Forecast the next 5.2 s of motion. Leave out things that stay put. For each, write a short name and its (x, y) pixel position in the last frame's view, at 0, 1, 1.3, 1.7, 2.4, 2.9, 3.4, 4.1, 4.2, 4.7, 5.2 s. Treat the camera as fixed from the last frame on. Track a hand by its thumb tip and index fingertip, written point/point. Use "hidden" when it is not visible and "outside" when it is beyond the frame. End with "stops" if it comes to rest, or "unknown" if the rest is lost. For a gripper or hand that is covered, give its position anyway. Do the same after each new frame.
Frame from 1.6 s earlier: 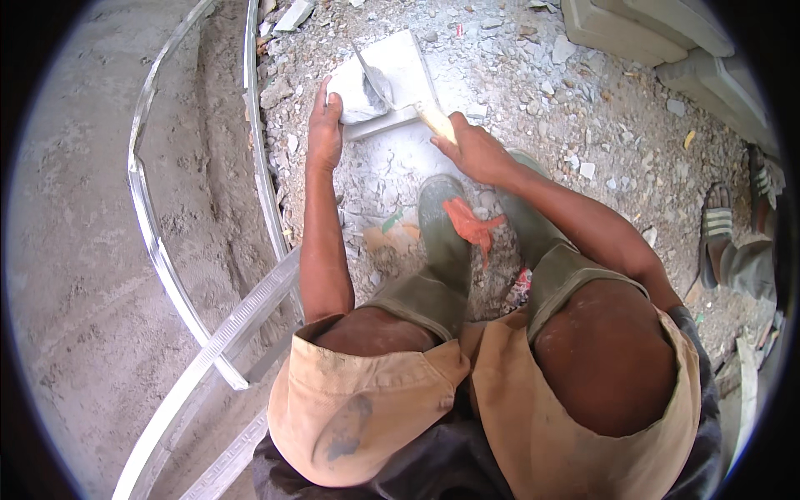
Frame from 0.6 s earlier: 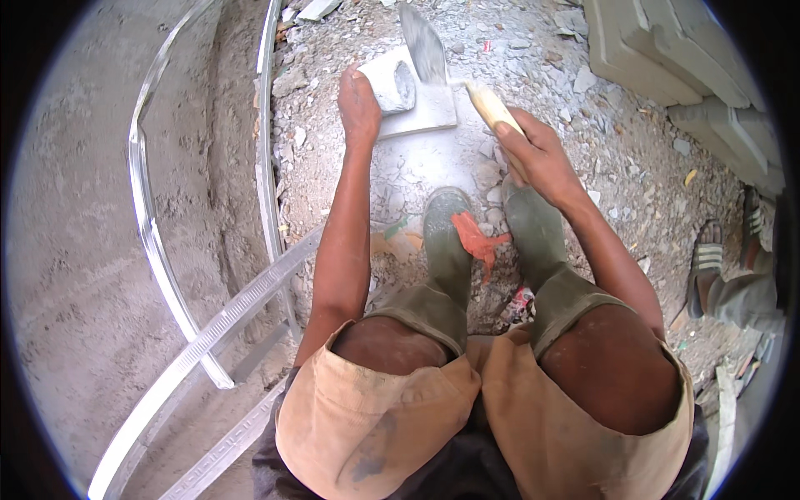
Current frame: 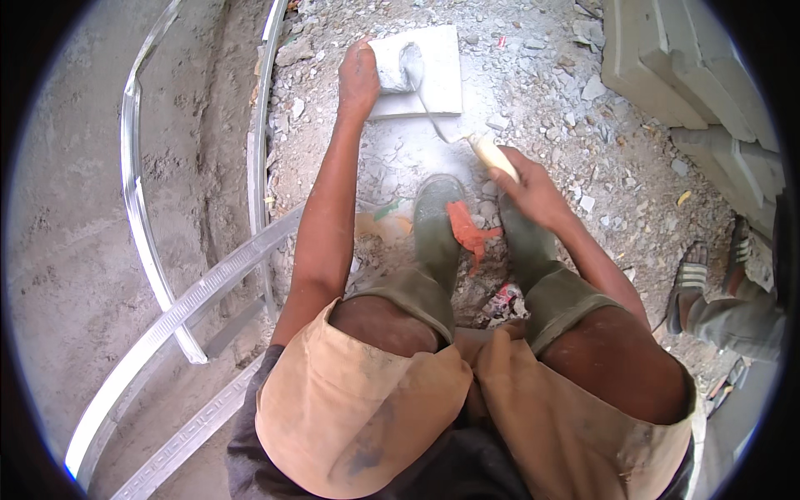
trowel with pale wooden handle: (448, 131) (508, 49) (460, 49) (465, 61) (445, 47) (418, 82) (445, 33) (431, 59) (439, 42) (431, 53) (428, 61)
small round powder-covered cylinder: (396, 69) (419, 82) (399, 73) (382, 80) (410, 76) (410, 87) stops
left hand: (362, 47)/(368, 39) (378, 57)/(391, 52) (358, 51)/(377, 51) (373, 72)/(351, 55) (440, 100)/(377, 65) (440, 97)/(378, 64) (434, 106)/(384, 61) stops
right hand: (499, 165)/(496, 145) (501, 122)/(502, 103) (485, 114)/(488, 86) (495, 110)/(495, 89) (474, 115)/(481, 74) (464, 131)/(460, 91) (465, 105)/(472, 65) (468, 106)/(471, 73) (470, 91)/(475, 59) (471, 93)/(470, 64) (468, 94)/(467, 63)

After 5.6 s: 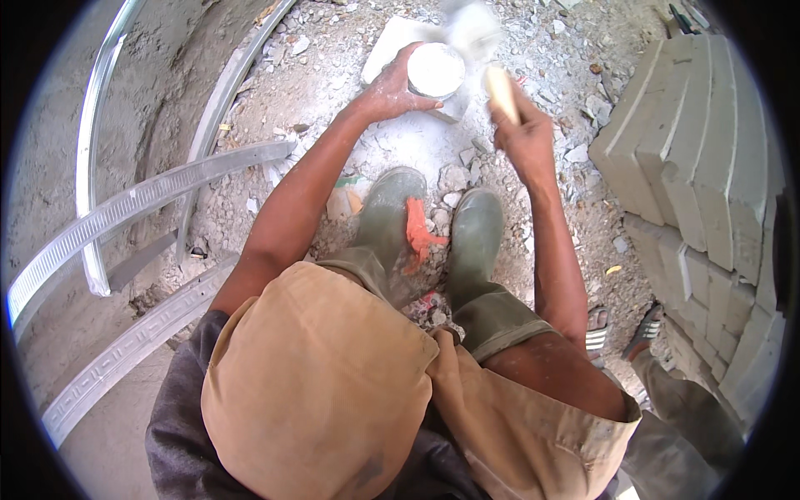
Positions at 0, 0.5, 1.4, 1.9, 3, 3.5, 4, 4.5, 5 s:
trowel with pale wooden handle: (485, 57) (485, 59) (487, 60) (495, 62) (572, 131) (532, 112) (505, 68) (488, 58) (488, 69)
small round powder-covered cylinder: (435, 71) (435, 72) (434, 69) (435, 70) (425, 87) (425, 86) (426, 83) stops
left hand: (437, 107)/(417, 42) (439, 107)/(419, 42) (440, 105)/(417, 44) (436, 107)/(417, 42) (415, 126)/(397, 55) (434, 126)/(394, 63) (434, 117)/(398, 63) stops
right hand: (480, 109)/(491, 82) (490, 105)/(499, 80) (495, 111)/(503, 87) (508, 113)/(517, 87) (565, 176)/(559, 163) (524, 171)/(532, 149) (480, 126)/(495, 106) (471, 123)/(487, 97) (475, 135)/(490, 107)

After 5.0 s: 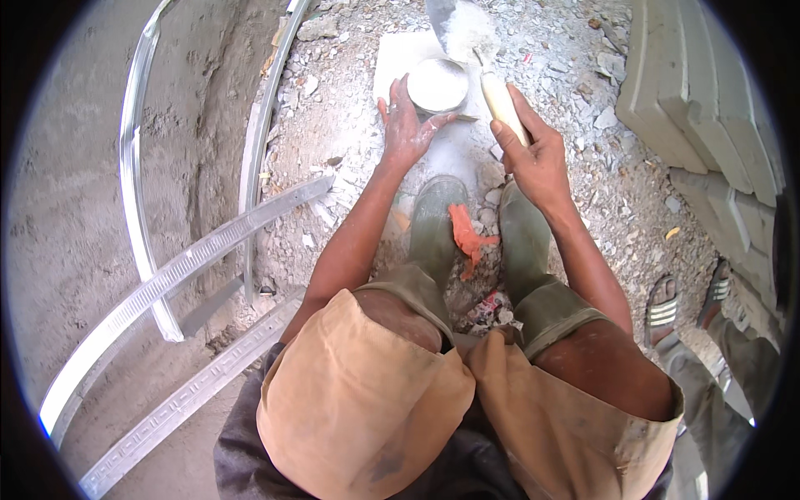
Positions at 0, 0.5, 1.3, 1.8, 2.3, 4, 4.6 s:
trowel with pale wooden handle: (481, 62) (480, 69) (455, 88) (455, 84) (453, 86) (470, 78) (474, 86)
left hand: (456, 117)/(404, 76) (456, 118)/(404, 76) (455, 117)/(403, 75) (457, 114)/(404, 76) (458, 115)/(403, 75) (443, 113)/(413, 72) (472, 122)/(418, 66)
right hand: (489, 131)/(498, 99) (490, 141)/(495, 109) (488, 140)/(495, 106) (483, 134)/(490, 105) (482, 134)/(487, 101) (511, 121)/(512, 94) (527, 122)/(526, 100)

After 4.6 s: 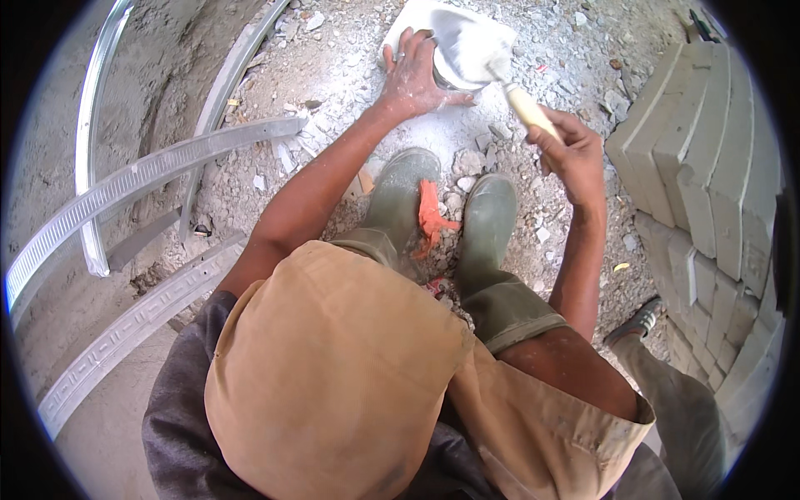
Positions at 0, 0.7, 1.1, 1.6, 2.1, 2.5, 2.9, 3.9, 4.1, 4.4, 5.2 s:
trowel with pale wooden handle: (494, 72) (507, 65) (511, 60) (503, 68) (500, 67) (511, 65) (522, 60) (499, 64) (503, 65) (495, 69) (503, 69)
left hand: (469, 105)/(436, 35) (467, 107)/(438, 44) (451, 92)/(432, 42) (466, 99)/(444, 37) (457, 89)/(443, 38) (455, 87)/(433, 37) (476, 93)/(442, 31) (468, 85)/(449, 27) (468, 84)/(450, 27) (466, 82)/(453, 26) (481, 77)/(434, 9)
right hand: (533, 123)/(537, 104) (533, 115)/(538, 106) (530, 119)/(535, 111) (537, 119)/(542, 111) (537, 117)/(543, 109) (538, 117)/(544, 109) (540, 121)/(548, 111) (528, 121)/(537, 112) (534, 117)/(541, 109) (527, 120)/(536, 115) (543, 118)/(548, 116)

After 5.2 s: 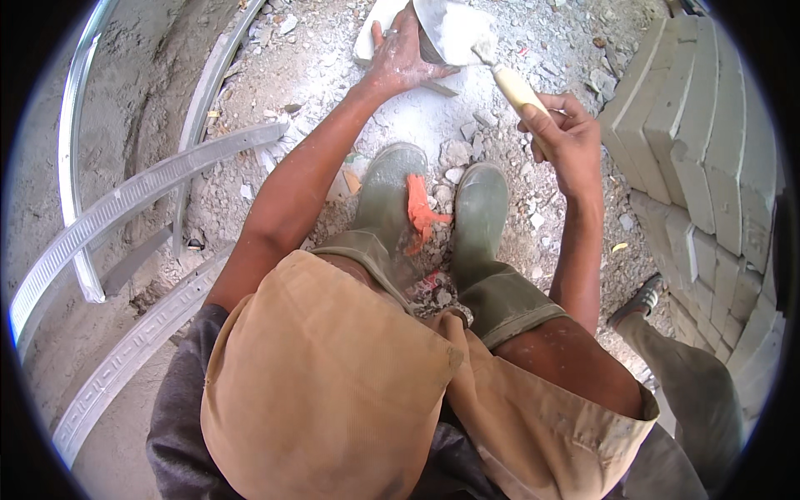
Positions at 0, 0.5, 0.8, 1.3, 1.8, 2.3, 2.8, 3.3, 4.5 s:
trowel with pale wooden handle: (482, 55) (500, 53) (489, 54) (493, 52) (484, 41) (485, 36) (494, 39) (499, 40) (493, 96)
small round powder-covered cylinder: (448, 43) (451, 41) (450, 43) (450, 40) (446, 41) (442, 42) (441, 42) (441, 40) (416, 27)
left hand: (462, 66)/outside (459, 68)/(422, 2) (458, 70)/(417, 0) (449, 77)/(418, 4) (448, 76)/(408, 1) (447, 75)/(422, 8) (446, 72)/(411, 0) (445, 77)/(416, 2) (407, 59)/outside
right hand: (528, 103)/(534, 100) (530, 103)/(538, 102) (526, 102)/(534, 101) (526, 99)/(532, 100) (518, 85)/(523, 86) (512, 84)/(522, 84) (508, 90)/(514, 89) (529, 105)/(523, 103) (512, 150)/(498, 140)

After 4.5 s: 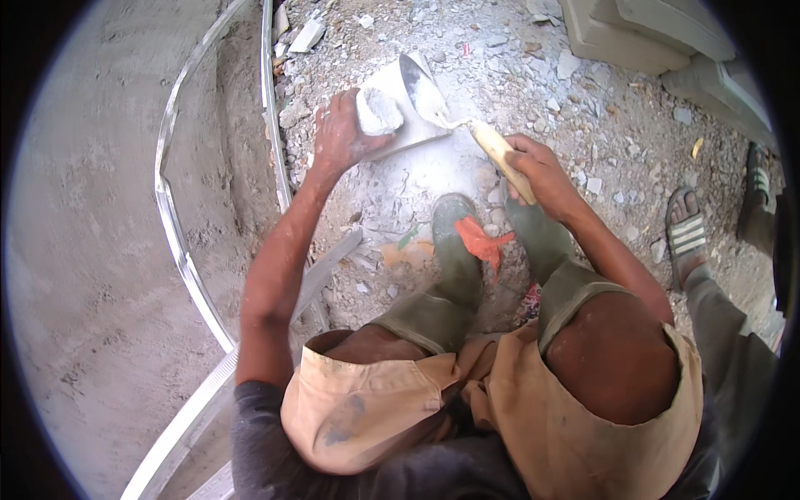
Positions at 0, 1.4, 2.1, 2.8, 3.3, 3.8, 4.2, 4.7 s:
trowel with pale wooden handle: (455, 122) (434, 74) (420, 98) (423, 101) (436, 78) (423, 96) (432, 87) (429, 95)
small round powder-covered cylinder: (378, 111) (412, 98) (411, 101) (415, 101) (414, 102) (416, 107) stops
left hand: (392, 139)/(356, 91) (428, 124)/(384, 80) (428, 125)/(383, 82) (434, 125)/(383, 85) (433, 125)/(383, 86) (437, 124)/(382, 91) stops
right hand: (501, 154)/(494, 149) (458, 119)/(460, 122) (450, 131)/(456, 138) (453, 134)/(460, 142) (452, 128)/(459, 136) (447, 132)/(453, 141) (448, 131)/(453, 138) (451, 139)/(455, 136)

